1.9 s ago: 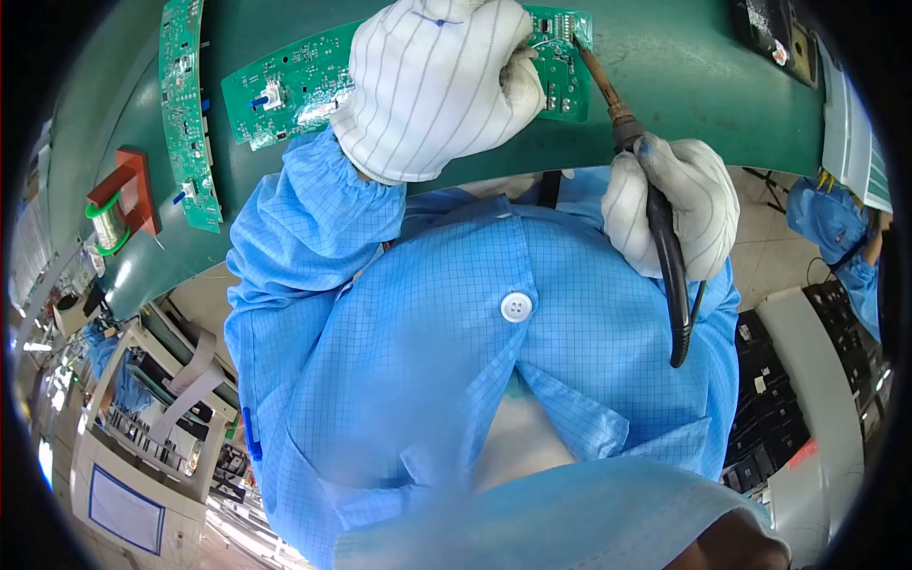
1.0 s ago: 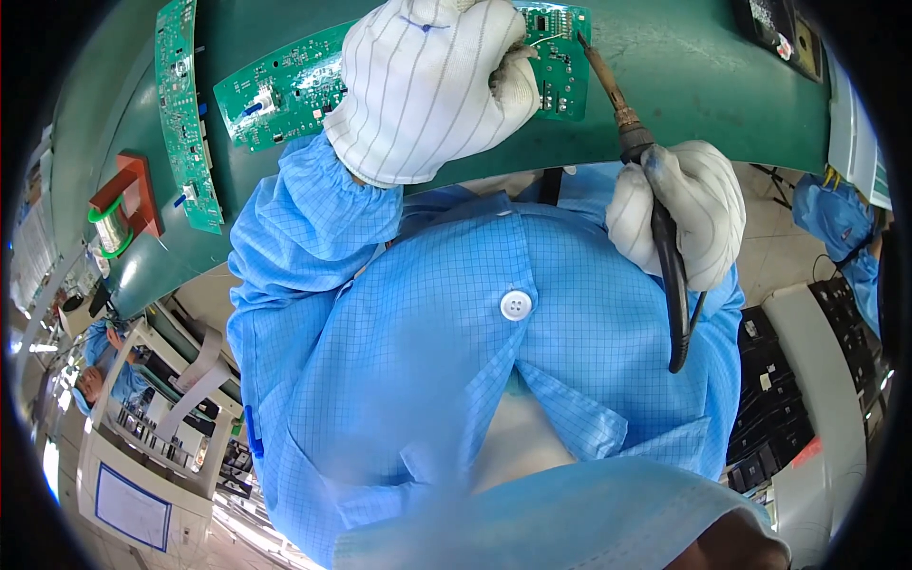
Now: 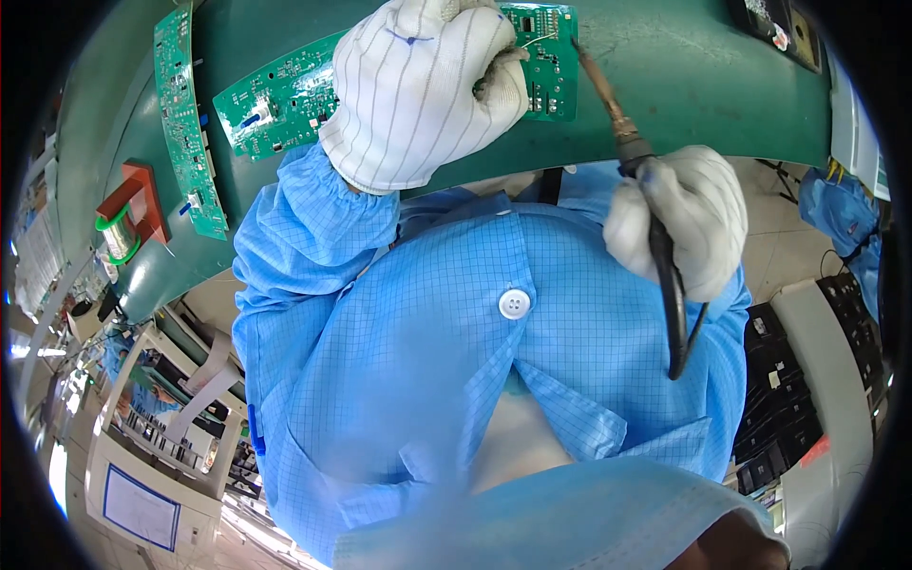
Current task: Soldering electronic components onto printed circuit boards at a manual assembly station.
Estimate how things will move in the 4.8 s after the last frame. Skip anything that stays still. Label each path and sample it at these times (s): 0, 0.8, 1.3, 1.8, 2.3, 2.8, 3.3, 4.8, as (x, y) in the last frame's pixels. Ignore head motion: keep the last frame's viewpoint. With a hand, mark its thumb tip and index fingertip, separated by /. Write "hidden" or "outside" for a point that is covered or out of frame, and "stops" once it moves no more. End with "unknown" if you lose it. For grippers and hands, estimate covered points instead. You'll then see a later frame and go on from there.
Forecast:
soldering iron: (633, 151) (732, 95) (776, 65) (779, 67) (779, 68) (798, 85) hidden hidden
long green circuit board: (396, 74) (394, 74) (401, 69) (403, 67) (406, 62) (412, 67) (393, 79) (377, 144)
strand of solder wire: (536, 41) (540, 36) (535, 32) (533, 27) (539, 19) (525, 30) outside (542, 148)
left hand: (485, 50)/(502, 38) (523, 46)/(514, 41) (488, 54)/(508, 37) (522, 39)/(514, 33) (529, 45)/(520, 38) (503, 43)/(505, 37) (505, 32)/(469, 27) (500, 139)/(500, 132)
right hand: (632, 173)/(651, 161) (732, 195)/(762, 154) (772, 81)/(800, 81) (786, 99)/(788, 90) (784, 90)/(778, 81) (813, 120)/(814, 107) unknown

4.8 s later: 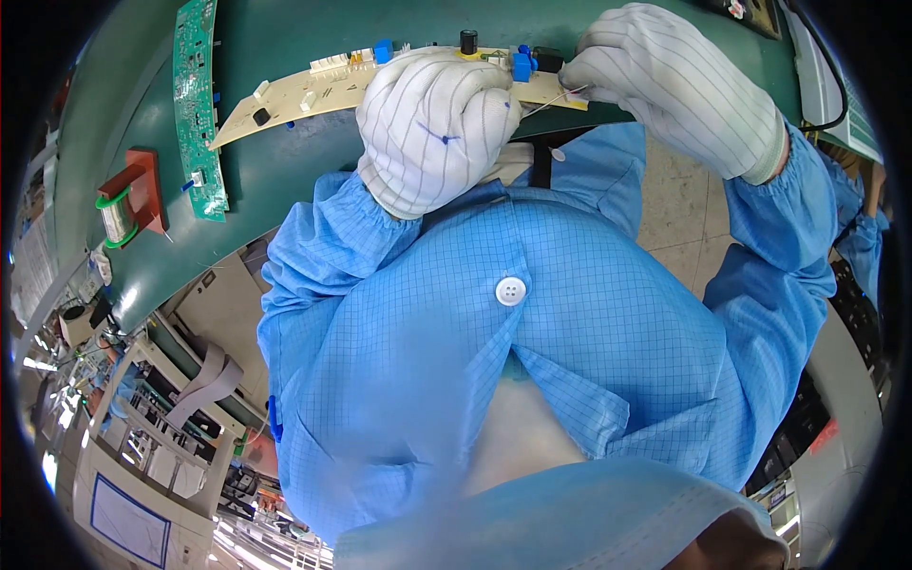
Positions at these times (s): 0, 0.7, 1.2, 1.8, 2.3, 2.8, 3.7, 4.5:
long green circuit board: (399, 83) (406, 79) (396, 86) (402, 75) (403, 49) (385, 51) (401, 41) (401, 37)
strand of solder wire: (542, 105) (556, 106) (553, 107) (560, 10) outside outside outside outside
left hand: (503, 101)/(504, 90) (509, 101)/(518, 93) (509, 109)/(510, 89) (522, 48)/(494, 33) (525, 3)/outside (512, 0)/outside (518, 7)/outside outside
right hand: (601, 96)/(585, 79) (608, 96)/(592, 73) (585, 105)/(583, 83) (755, 28)/(762, 21) outside unknown

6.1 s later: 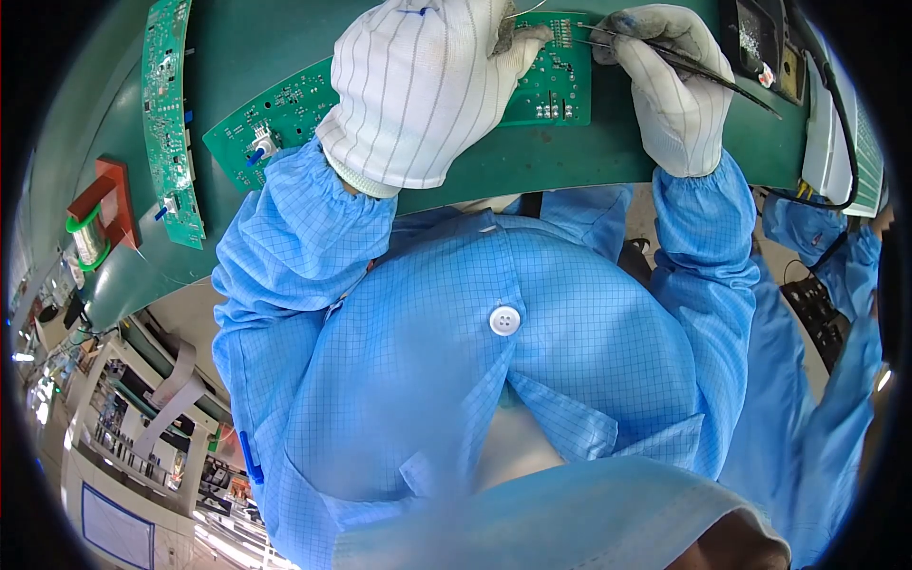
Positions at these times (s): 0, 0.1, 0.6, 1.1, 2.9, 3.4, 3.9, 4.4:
strand of solder wire: (530, 9) (533, 9) (535, 14) (535, 3) (255, 134) (188, 184) (197, 181) hidden
black tweezers: (684, 63) (686, 63) (693, 70) (696, 26) hidden hidden hidden hidden
left hand: (527, 47)/(501, 25) (528, 46)/(500, 23) (547, 49)/(509, 24) (532, 46)/(488, 34) (144, 37)/(122, 75) (142, 42)/(105, 90) (136, 42)/(98, 91) unknown
right hand: (633, 54)/(641, 41) (619, 50)/(627, 37) (649, 69)/(657, 54) (688, 30)/(685, 3) unknown

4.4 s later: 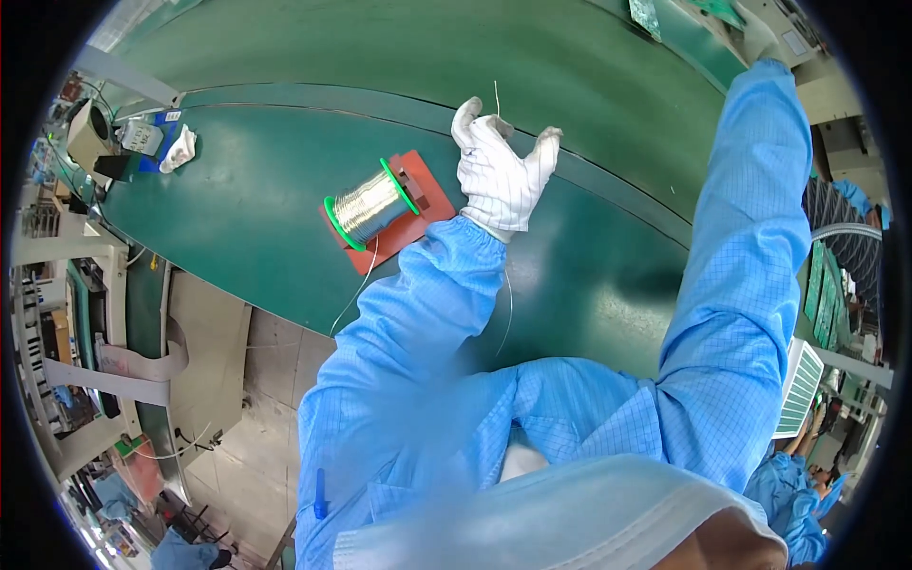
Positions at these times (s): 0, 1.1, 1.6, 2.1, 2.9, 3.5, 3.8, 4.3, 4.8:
long green circuit board: (717, 10) (612, 5) (607, 1) (607, 1) (607, 1) (607, 1) (607, 1) hidden hidden
strand of solder wire: (497, 100) (467, 114) (440, 103) (552, 233) (565, 305) (594, 316) (571, 325) (577, 303) (571, 294)
wide green double circuit board panel: (750, 207) (750, 207) (750, 207) (750, 207) (751, 199) (691, 365) (633, 332) (610, 308) (585, 294)
white plastic tray with green grid: (799, 388) (799, 388) (799, 388) (799, 388) (799, 388) (799, 388) (799, 388) (799, 388) (796, 420)
left hand: (553, 138)/(494, 120) (506, 144)/(472, 141) (478, 126)/(439, 123) (551, 251)/(531, 241) (555, 319)/(554, 313) (585, 332)/(573, 329) (581, 340)/(563, 326) (585, 330)/(565, 311) (573, 321)/(554, 307)
right hand: (704, 19)/(698, 4) (608, 36)/(615, 43) outside (857, 276)/(845, 269) (763, 182)/(760, 172) (693, 383)/(685, 366) (682, 383)/(667, 376) (695, 413)/(689, 406) (752, 371)/(772, 378)

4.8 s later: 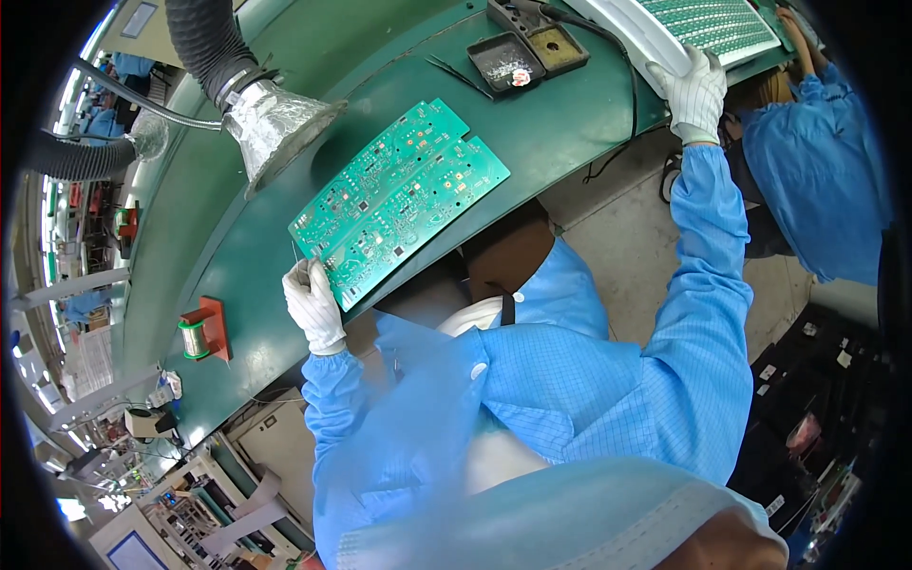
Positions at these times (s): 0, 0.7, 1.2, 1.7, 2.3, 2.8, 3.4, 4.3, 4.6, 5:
strand of solder wire: (295, 251) (304, 245) (304, 246) (306, 247) (312, 250) (314, 247) (312, 244) (299, 347) (298, 385) (303, 382)
wide green double circuit board panel: (398, 199) (401, 196) (402, 197) (400, 197) (402, 196) (402, 195) (404, 195) (396, 201) (379, 214) (371, 222)
white plastic tray with green grid: (691, 28) (695, 33) (697, 43) (704, 32) (680, 13) (681, 25) (646, 22) stops
left hand: (314, 262)/(307, 264) (322, 258)/(312, 261) (321, 257)/(313, 260) (323, 256)/(314, 260) (325, 257)/(316, 261) (327, 254)/(317, 258) (328, 255)/(319, 258) (324, 280)/(320, 271) (411, 265)/(393, 270) (402, 271)/(372, 263)
right hand: (652, 63)/(689, 42) (665, 65)/(686, 56) (661, 69)/(686, 60) (623, 25)/(631, 9) (612, 11)/(621, 8) (628, 29)/(622, 15) (494, 94)/(512, 79) (669, 55)/(682, 55) (679, 49)/(691, 47) (524, 105)/(518, 99)

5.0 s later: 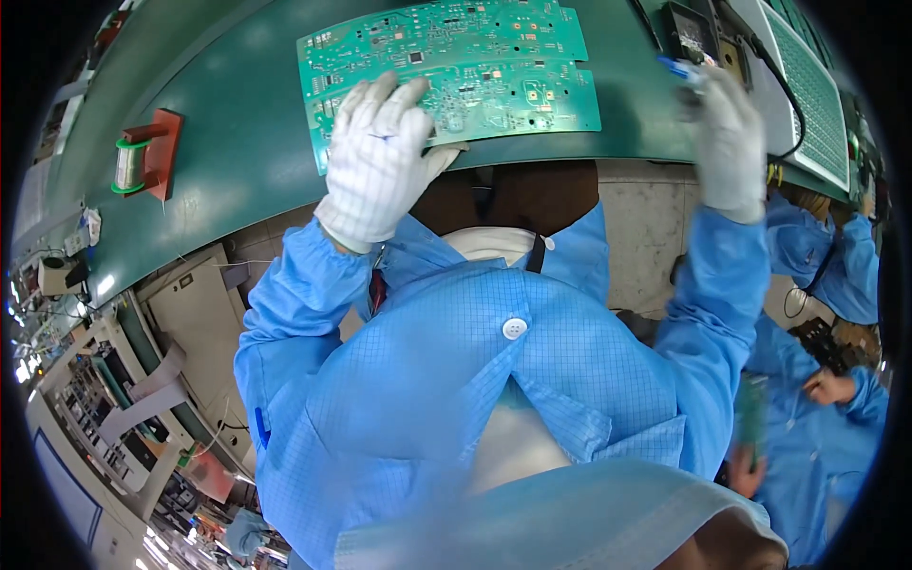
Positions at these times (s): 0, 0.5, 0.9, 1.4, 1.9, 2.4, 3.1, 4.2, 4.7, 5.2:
strand of solder wire: (256, 261) (260, 241) (528, 73) (515, 38) (499, 41) hidden hidden (540, 209) (555, 189) (567, 172)
wide green double circuit board panel: (449, 74) (418, 85) (418, 85) (431, 85) (437, 89) (447, 90) (430, 92) (418, 95) stops
rotary encoder with blue shaft: hidden (535, 118) (520, 100) hidden hidden hidden hidden (483, 33) (483, 33) hidden
rotary encoder with blue shaft: hidden (514, 124) (502, 109) (495, 69) (485, 59) (510, 66) (524, 93) (516, 93) stops
left hand: (449, 152)/(424, 125) (538, 159)/(497, 114) (522, 135)/(500, 92) (511, 94)/(483, 61) (495, 89)/(488, 51) (494, 88)/(504, 65) (515, 100)/(528, 79) (526, 245)/(499, 225) (337, 246)/(310, 250) (331, 296)/(336, 296)
right hand: (705, 81)/(688, 66) (561, 131)/(508, 118) (542, 102)/(532, 85) (522, 29)/(517, 12) (512, 30)/(509, 14) (511, 32)/(511, 22) (507, 27)/(515, 15) (549, 183)/(542, 175) unknown

